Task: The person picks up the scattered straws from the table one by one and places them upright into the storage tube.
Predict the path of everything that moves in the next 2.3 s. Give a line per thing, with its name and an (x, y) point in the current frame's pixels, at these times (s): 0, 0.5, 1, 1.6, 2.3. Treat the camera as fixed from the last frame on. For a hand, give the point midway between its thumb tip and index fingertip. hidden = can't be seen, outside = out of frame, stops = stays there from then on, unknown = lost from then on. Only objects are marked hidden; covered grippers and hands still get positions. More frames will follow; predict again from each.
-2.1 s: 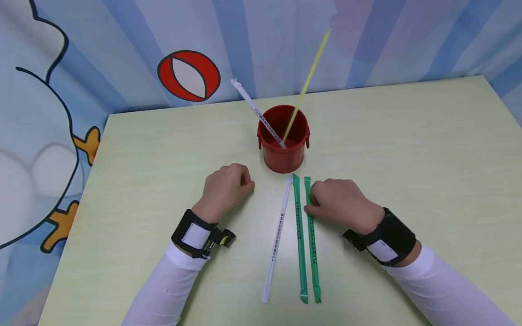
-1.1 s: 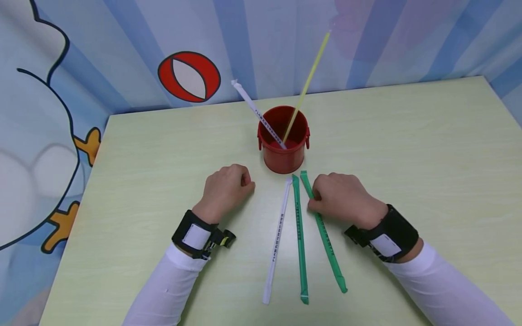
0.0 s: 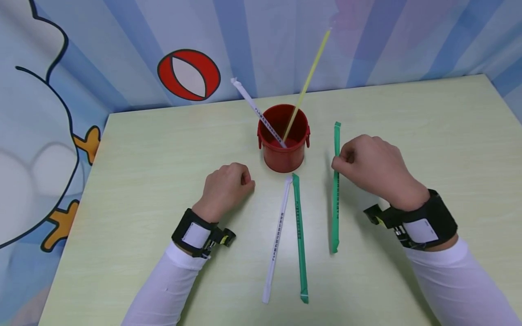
green wrapped straw: (336, 187) (332, 171) (331, 152) (339, 110) hidden
right hand: (336, 167) (337, 154) (333, 137) (341, 100) unknown

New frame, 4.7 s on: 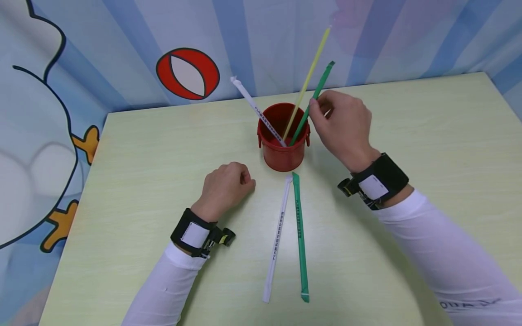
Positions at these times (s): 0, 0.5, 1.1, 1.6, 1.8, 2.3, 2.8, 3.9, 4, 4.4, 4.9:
green wrapped straw: (312, 103) (310, 106) (301, 104) stops
right hand: (309, 107) (306, 113) (317, 138) (331, 168) (330, 172) stops

